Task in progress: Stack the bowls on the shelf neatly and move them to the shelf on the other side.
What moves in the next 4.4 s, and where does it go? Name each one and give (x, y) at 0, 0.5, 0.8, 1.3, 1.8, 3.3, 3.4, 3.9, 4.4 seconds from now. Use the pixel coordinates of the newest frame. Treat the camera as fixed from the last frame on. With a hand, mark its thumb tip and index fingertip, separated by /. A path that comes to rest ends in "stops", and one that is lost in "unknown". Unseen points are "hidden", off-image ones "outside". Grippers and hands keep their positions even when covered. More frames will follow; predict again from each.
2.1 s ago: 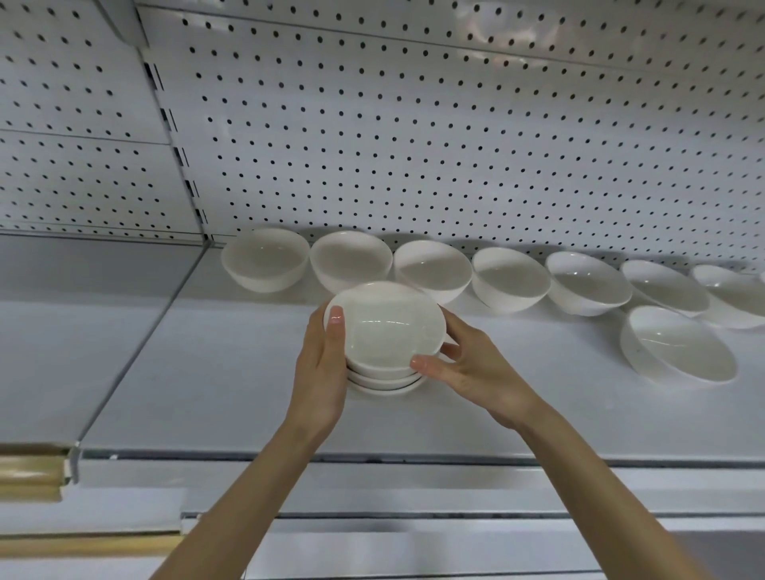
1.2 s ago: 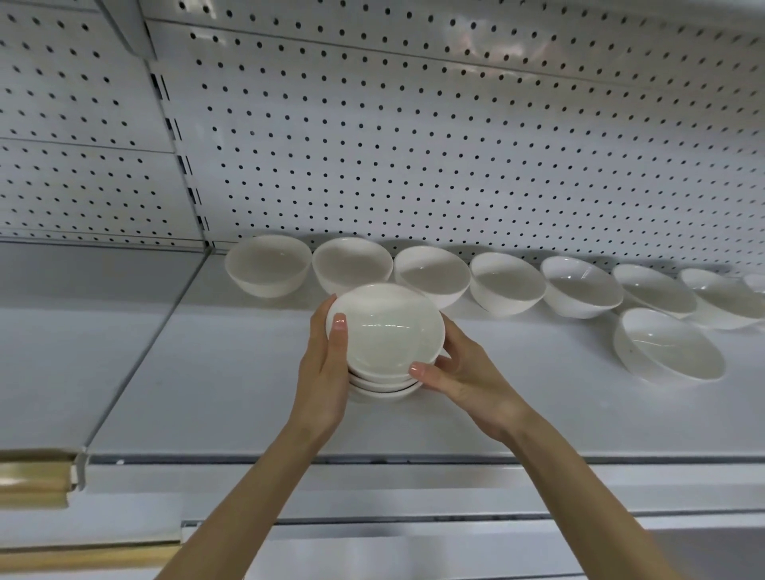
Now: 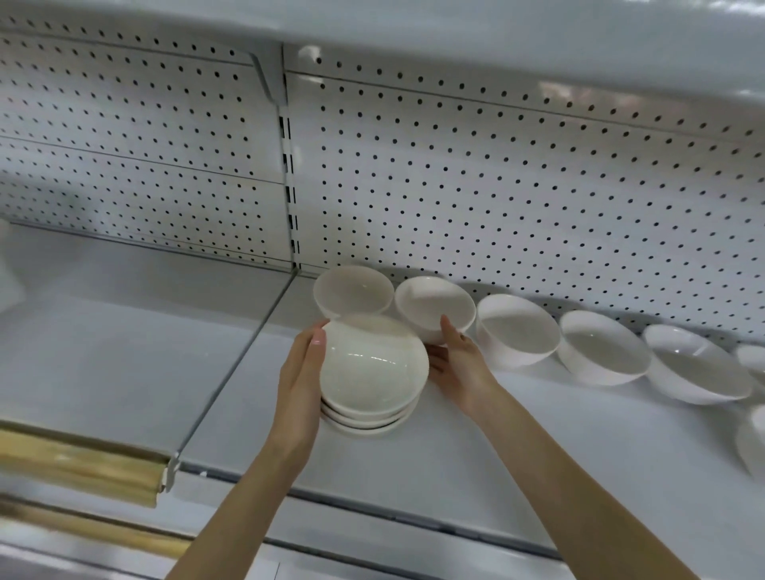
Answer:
stack of white bowls: (372, 374) (368, 374) (368, 374) (368, 374) (368, 374) (708, 563) outside hidden hidden
white ceramic bowl: (434, 307) (446, 281) (434, 265) (377, 313) (369, 340) (758, 485) outside hidden hidden
left hand: (319, 327)/(340, 319) (311, 323)/(332, 312) (311, 289)/(328, 263) (318, 298)/(347, 282) (315, 327)/(334, 303) (701, 461)/(632, 390) outside unknown
right hand: (438, 315)/(428, 333) (457, 303)/(451, 309) (458, 290)/(449, 292) (397, 350)/(408, 292) (393, 378)/(403, 310) outside/(720, 455) outside unknown

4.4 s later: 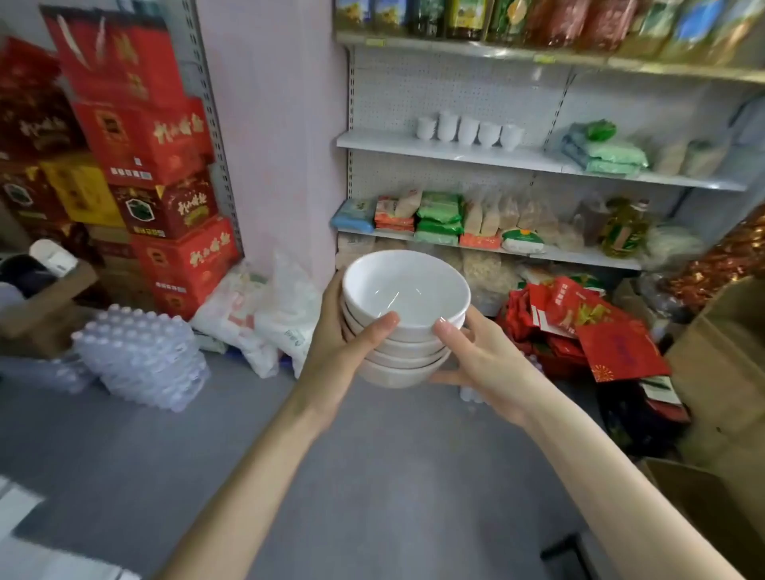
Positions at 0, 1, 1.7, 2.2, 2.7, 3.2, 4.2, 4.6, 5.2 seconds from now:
stack of white bowls: (399, 360) (461, 160) (444, 131) (432, 126) (429, 131) (428, 129) hidden hidden hidden
white ceramic bowl: (405, 295) (463, 140) (446, 118) (433, 115) (429, 121) (429, 119) hidden hidden hidden
left hand: (398, 312)/(373, 263) (463, 140)/(448, 133) (446, 116)/(436, 114) (429, 111)/(424, 113) (426, 115)/(420, 120) (427, 114)/(421, 118) (348, 128)/(330, 129) (341, 176)/(325, 183) (277, 280)/(236, 300)
right hand: (423, 316)/(421, 299) (471, 142)/(469, 142) (451, 120)/(451, 122) (436, 117)/(436, 120) (432, 123)/(433, 123) (432, 123)/(433, 122) (353, 130)/(336, 111) (329, 165)/(302, 145) (232, 257)/(164, 239)

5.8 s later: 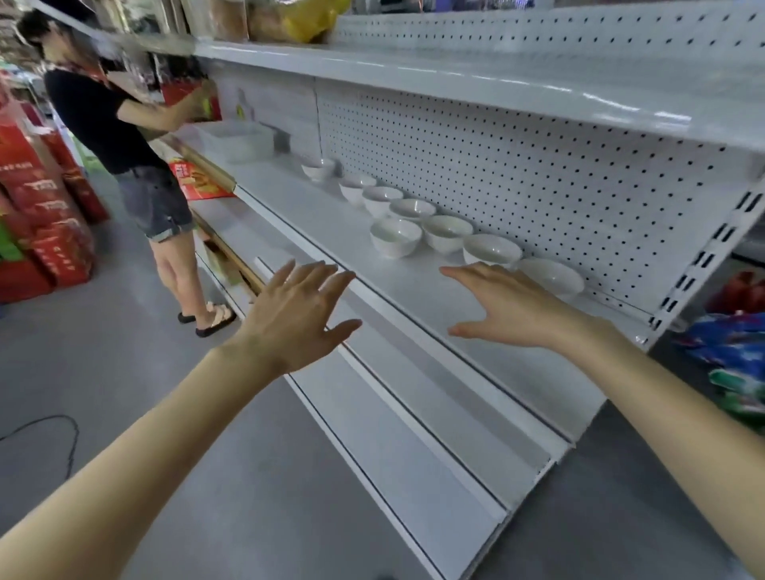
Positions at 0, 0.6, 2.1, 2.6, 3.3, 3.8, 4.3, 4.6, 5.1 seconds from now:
white ceramic bowl: (396, 237) (396, 237) (372, 228) (356, 210) (325, 182) (325, 182) (325, 182) (325, 182) (365, 195)
white ceramic bowl: (447, 233) (447, 233) (447, 233) (444, 227) (389, 192) (369, 198) (368, 212) (376, 218) (402, 221)
left hand: (360, 321)/(349, 268) (347, 226)/(351, 208) (359, 238)/(379, 214) (354, 211)/(373, 206) (357, 175)/(386, 186) (357, 189)/(371, 180) (359, 206)/(369, 199) (368, 213)/(378, 204) (395, 220)/(405, 211)
right hand: (446, 326)/(440, 260) (393, 241)/(409, 215) (421, 236)/(435, 254) (434, 229)/(430, 239) (383, 197)/(399, 204) (366, 212)/(395, 205) (365, 225)/(403, 217) (382, 244)/(398, 221) (405, 249)/(426, 227)

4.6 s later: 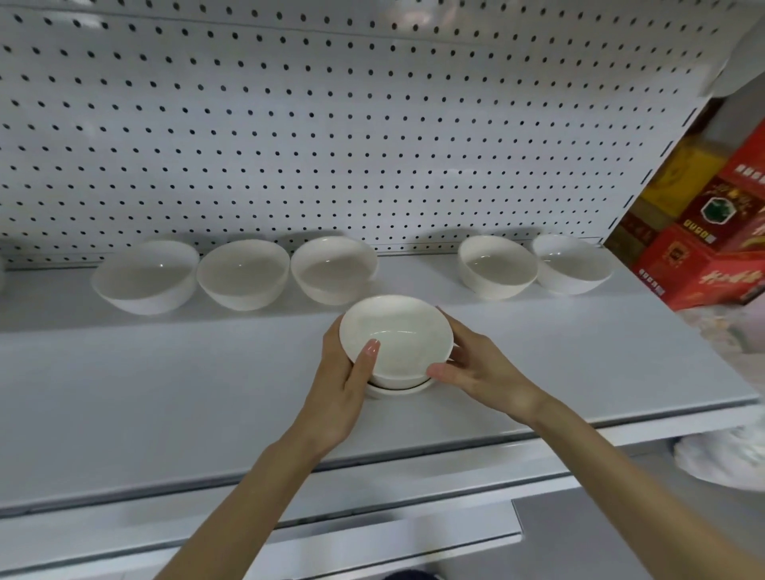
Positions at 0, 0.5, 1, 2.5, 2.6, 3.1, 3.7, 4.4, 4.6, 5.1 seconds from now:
white ceramic bowl: (397, 386) (461, 337) (470, 338) (455, 347) (455, 347) (455, 347) (455, 347) (501, 331) (506, 329) (515, 327)
white ceramic bowl: (396, 340) (438, 310) (443, 312) (491, 317) (491, 317) (491, 317) (491, 317) (524, 314) stops
white ceramic bowl: (497, 267) (497, 267) (497, 267) (445, 270) (445, 272) (446, 291) (434, 302) (483, 289) (488, 288) (496, 287)
left hand: (374, 342)/(367, 310) (420, 317)/(408, 287) (400, 293)/(399, 283) (416, 253)/(410, 238) (423, 259)/(413, 243) (425, 279)/(407, 254) (408, 295)/(394, 270) (441, 278)/(442, 268) (451, 266)/(442, 260) (446, 266)/(449, 256)
right hand: (422, 371)/(421, 314) (456, 348)/(453, 292) (525, 284)/(508, 296) (479, 292)/(474, 239) (471, 299)/(476, 239) (480, 321)/(477, 261) (463, 333)/(458, 274) (552, 287)/(529, 294) (578, 281)/(564, 295) (582, 272)/(575, 280)

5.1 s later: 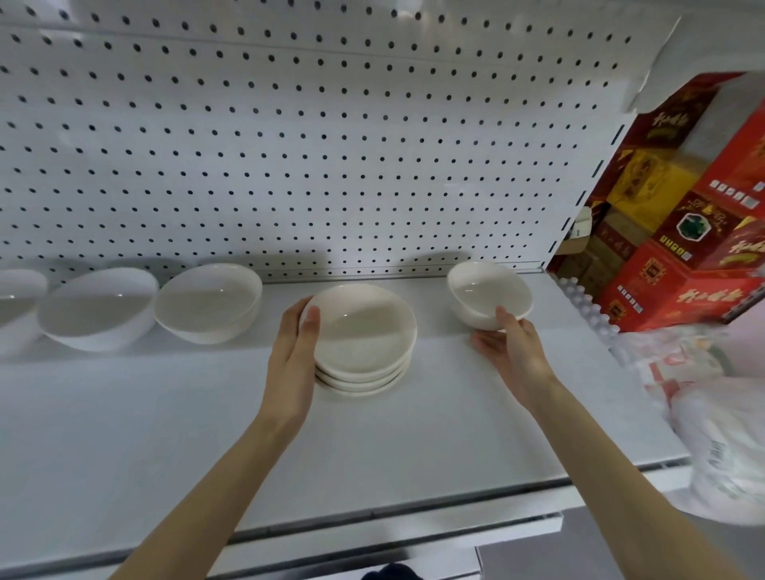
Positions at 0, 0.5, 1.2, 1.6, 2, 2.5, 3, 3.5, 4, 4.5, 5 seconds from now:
white ceramic bowl: (361, 387) (356, 386) (356, 386) (356, 386) (354, 386) (342, 388) (521, 548) outside outside outside outside
white ceramic bowl: (362, 378) (356, 377) (356, 377) (356, 377) (354, 377) (344, 378) (528, 539) outside outside outside outside
white ceramic bowl: (362, 332) (356, 365) (356, 365) (356, 365) (353, 367) (344, 369) (540, 533) outside outside outside outside
white ceramic bowl: (489, 295) (433, 266) (362, 295) (356, 314) (356, 317) (357, 317) (584, 466) outside outside outside outside
left hand: (307, 307)/(320, 293) (292, 261)/(300, 225) (315, 284)/(322, 265) (320, 319)/(314, 285) (327, 313)/(314, 287) (308, 310)/(323, 291) (544, 445)/(530, 397) outside outside outside outside
right hand: (495, 306)/(495, 313) (470, 284)/(446, 287) (382, 333)/(400, 264) (380, 355)/(401, 282) (376, 359)/(395, 285) (355, 346)/(391, 307) (578, 518)/(616, 467) outside outside outside outside

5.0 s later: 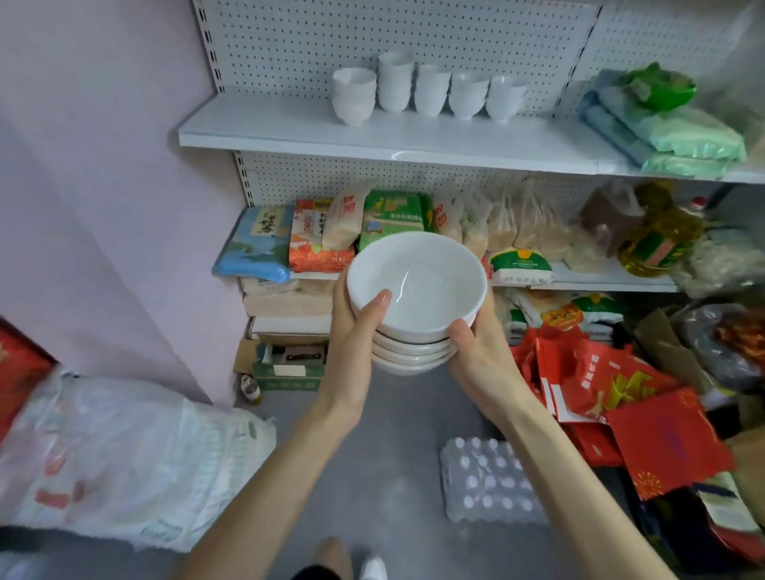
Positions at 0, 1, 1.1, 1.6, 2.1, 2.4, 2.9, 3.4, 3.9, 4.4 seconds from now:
white ceramic bowl: (410, 366) (386, 153) (392, 146) (420, 134) (415, 130) (414, 125) (415, 124) (415, 127) (409, 120) (400, 115)
white ceramic bowl: (411, 358) (387, 148) (393, 141) (420, 129) (415, 126) (414, 120) (414, 120) (415, 122) (410, 114) (401, 108)
white ceramic bowl: (412, 347) (388, 137) (394, 130) (422, 119) (416, 116) (415, 110) (416, 109) (416, 112) (412, 104) (403, 98)
white ceramic bowl: (416, 287) (390, 107) (396, 102) (421, 98) (415, 96) (414, 91) (415, 92) (413, 95) (411, 87) (403, 81)
left hand: (394, 292)/(373, 256) (378, 98)/(371, 100) (386, 92)/(377, 93) (412, 94)/(406, 96) (410, 89)/(394, 92) (407, 81)/(396, 79) (398, 86)/(398, 83) (398, 85)/(393, 87) (388, 77)/(375, 77) (372, 99)/(356, 92)
right hand: (433, 316)/(451, 258) (395, 124)/(406, 106) (401, 119)/(411, 101) (426, 105)/(435, 93) (422, 106)/(427, 94) (421, 102)/(425, 93) (418, 98)/(423, 95) (411, 118)/(425, 99) (407, 113)/(424, 85) (398, 105)/(414, 83)

